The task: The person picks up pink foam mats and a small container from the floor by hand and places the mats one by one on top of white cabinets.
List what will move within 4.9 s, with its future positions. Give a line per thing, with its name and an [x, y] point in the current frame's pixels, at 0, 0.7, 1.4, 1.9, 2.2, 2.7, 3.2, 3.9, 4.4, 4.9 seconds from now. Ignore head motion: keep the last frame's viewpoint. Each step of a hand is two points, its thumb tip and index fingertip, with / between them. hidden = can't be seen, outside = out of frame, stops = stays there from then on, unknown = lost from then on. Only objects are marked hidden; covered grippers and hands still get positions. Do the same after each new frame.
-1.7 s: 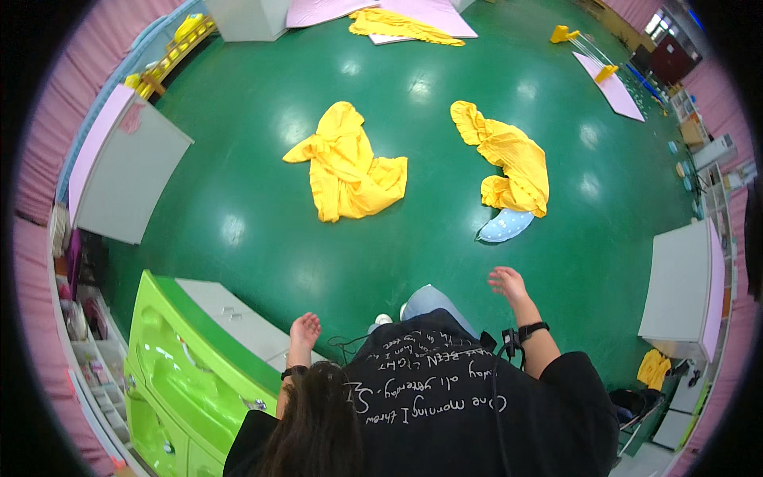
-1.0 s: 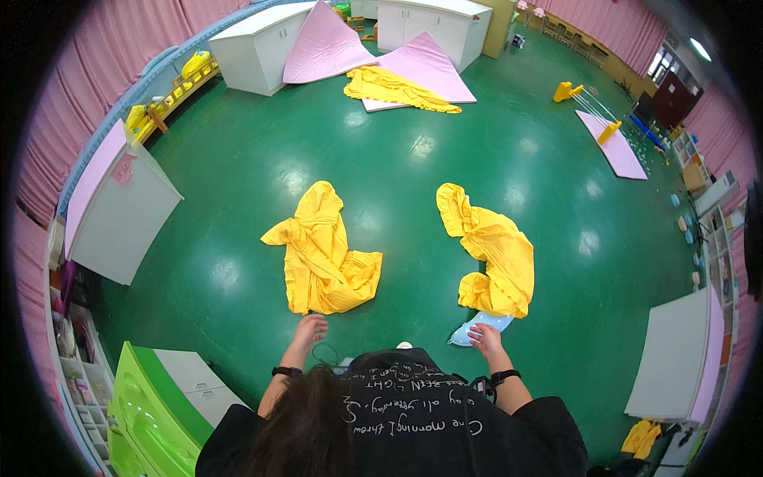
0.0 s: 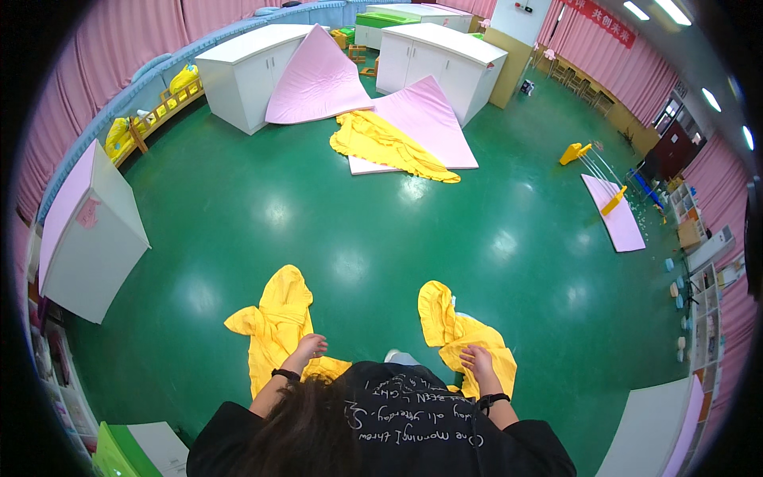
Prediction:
pink foam mat: [316, 83] [316, 83] [316, 83] [316, 83] [316, 83] [316, 83] [316, 83] [316, 83] [316, 83] [302, 48]
left hand: [321, 338]/[324, 337] [312, 250]/[314, 252] [280, 187]/[281, 189] [280, 157]/[282, 160] [277, 141]/[279, 144] [264, 112]/[265, 114] [286, 90]/[286, 92] [301, 59]/[297, 58] [308, 52]/[306, 53] [283, 10]/[280, 14]
right hand: [474, 347]/[470, 346] [446, 215]/[444, 218] [379, 133]/[377, 135] [375, 108]/[374, 111] [352, 95]/[351, 98] [335, 73]/[334, 76] [355, 75]/[354, 78] [355, 71]/[355, 74] [348, 68]/[348, 71] [334, 61]/[333, 64]

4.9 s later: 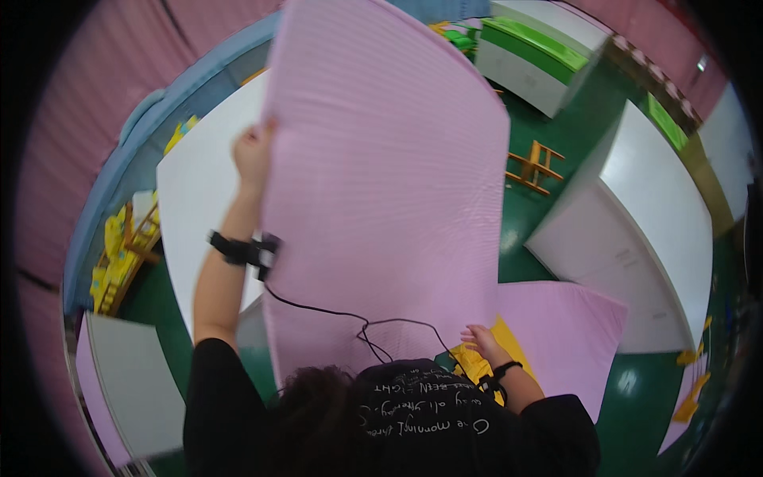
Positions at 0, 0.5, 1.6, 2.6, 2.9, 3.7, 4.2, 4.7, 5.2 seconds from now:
pink foam mat: [381, 191] [257, 232] [278, 276] [290, 265] [277, 265] [293, 264] [268, 277] [268, 272] [314, 297]
left hand: [266, 123]/[255, 148] [93, 291]/[97, 297] [149, 335]/[155, 334] [185, 361]/[174, 351] [205, 390]/[193, 384] [179, 225]/[167, 195] [145, 335]/[144, 331] [141, 331]/[146, 323] [177, 344]/[180, 329]
right hand: [472, 327]/[468, 327] [429, 313]/[432, 312] [356, 235]/[373, 230] [335, 225]/[339, 206] [327, 223]/[338, 203] [320, 226]/[333, 206] [323, 225]/[337, 204] [286, 284]/[300, 265] [244, 410]/[248, 411]

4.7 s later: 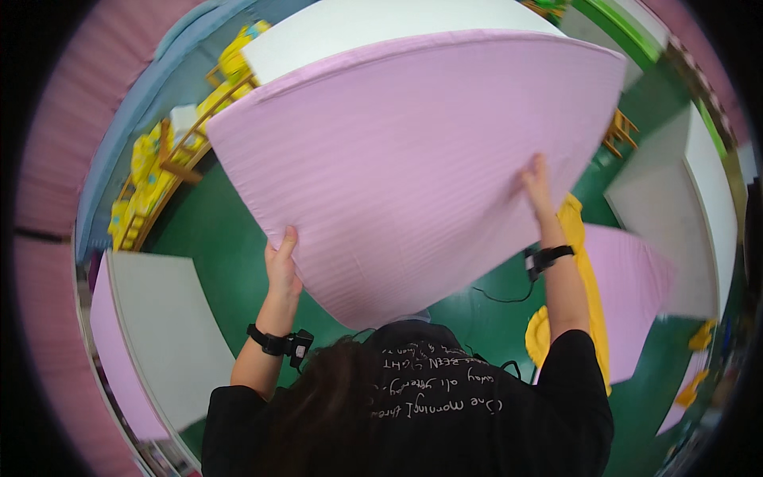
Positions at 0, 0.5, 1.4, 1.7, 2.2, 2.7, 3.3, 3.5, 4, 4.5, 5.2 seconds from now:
pink foam mat: [411, 173] [475, 228] [460, 271] [450, 291] [451, 219] [339, 167] [382, 148] [393, 114] [401, 97] [398, 66] [408, 58]
left hand: [293, 226]/[293, 215] [447, 226]/[444, 203] [413, 290]/[424, 266] [379, 324]/[389, 308] [303, 371]/[309, 353] [139, 309]/[128, 285] [196, 200]/[205, 187] [224, 157]/[232, 151] [248, 111]/[251, 110] [259, 75]/[261, 78] [264, 55]/[268, 60]
right hand: [524, 171]/[535, 155] [412, 339]/[407, 340] [380, 371]/[361, 359] [373, 371]/[371, 363] [382, 379]/[387, 371] [399, 436]/[423, 421] [319, 323]/[358, 315] [342, 284]/[371, 275] [444, 331]/[449, 333] [416, 256]/[426, 269] [420, 266]/[419, 303]

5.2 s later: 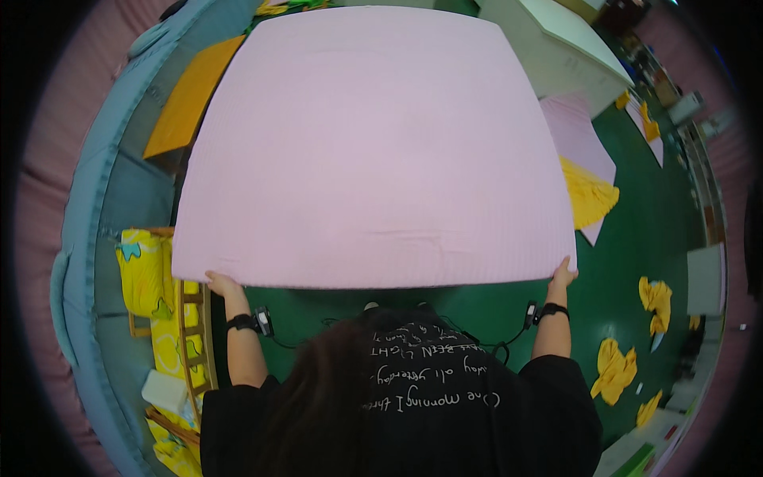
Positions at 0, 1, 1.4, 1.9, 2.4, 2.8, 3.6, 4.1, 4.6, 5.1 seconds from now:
pink foam mat: [376, 137] [560, 78] stops
left hand: [209, 266]/[214, 267] [506, 223]/[513, 216] [574, 223]/[578, 222] [622, 227]/[623, 230] [655, 222]/[655, 224] [657, 210]/[658, 211] [667, 187]/[667, 188] [658, 165]/[657, 165] [656, 153]/[655, 153] [655, 162]/[654, 162]
right hand: [568, 256]/[578, 270] [578, 329]/[575, 326] [595, 340]/[591, 338] [662, 302]/[660, 300] [718, 257]/[718, 253] [722, 236]/[722, 233] [711, 208]/[711, 204] [696, 174]/[695, 172] [682, 137]/[681, 136] [656, 114]/[654, 115]

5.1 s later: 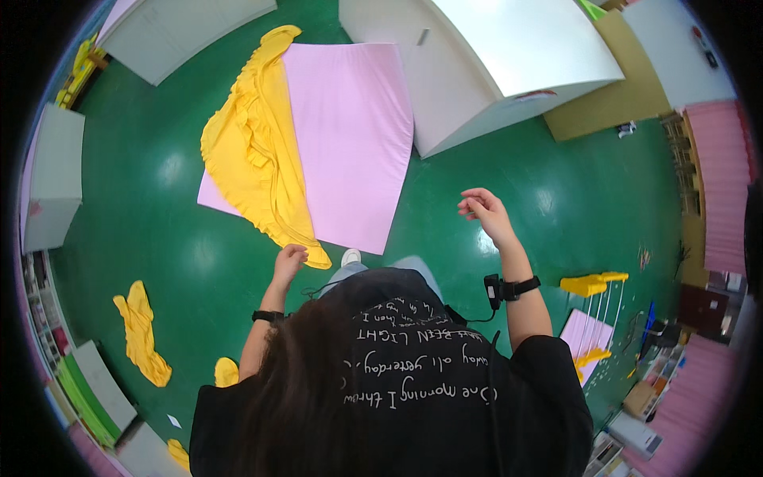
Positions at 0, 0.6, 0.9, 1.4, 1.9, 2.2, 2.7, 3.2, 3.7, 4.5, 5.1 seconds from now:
pink foam mat: [328, 143] [328, 143] [328, 143] [335, 159] [326, 152] [308, 159] [307, 206] [298, 197] [322, 46] [504, 56] [487, 39]
left hand: [301, 252]/[305, 249] [350, 269]/[351, 267] [347, 286]/[349, 284] [361, 297]/[361, 294] [364, 287]/[364, 283] [350, 306]/[355, 306] [330, 366]/[337, 356] [366, 340]/[363, 332] [328, 287]/[318, 273] [502, 139]/[481, 106] [458, 127]/[436, 106]
right hand: [471, 199]/[464, 196] [429, 171]/[427, 170] [417, 161]/[417, 160] [401, 142]/[414, 140] [364, 118]/[366, 113] [322, 89]/[319, 83] [244, 112]/[240, 99] [216, 159]/[214, 140] outside [600, 114]/[594, 111] [590, 102]/[586, 103]

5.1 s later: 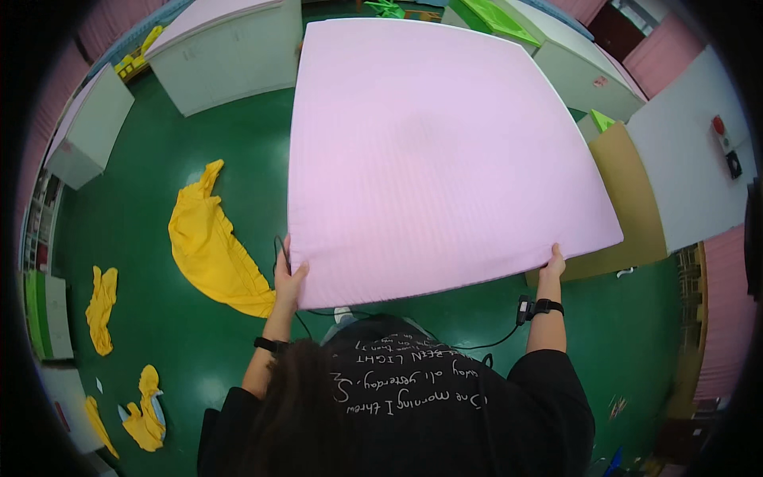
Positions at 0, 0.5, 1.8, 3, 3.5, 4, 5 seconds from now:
pink foam mat: [429, 155] [457, 149] [470, 147] [483, 135] stops
left hand: [307, 265]/[292, 238] [336, 248]/[320, 242] [322, 244]/[311, 239] [387, 239]/[394, 228] [520, 252]/[523, 255] [586, 304]/[587, 307] [642, 303]/[642, 305]
right hand: [556, 242]/[554, 243] [559, 226]/[556, 234] [544, 228]/[538, 233] [569, 313]/[562, 311] [585, 387]/[580, 384] [577, 425]/[575, 423] [648, 380]/[647, 379]

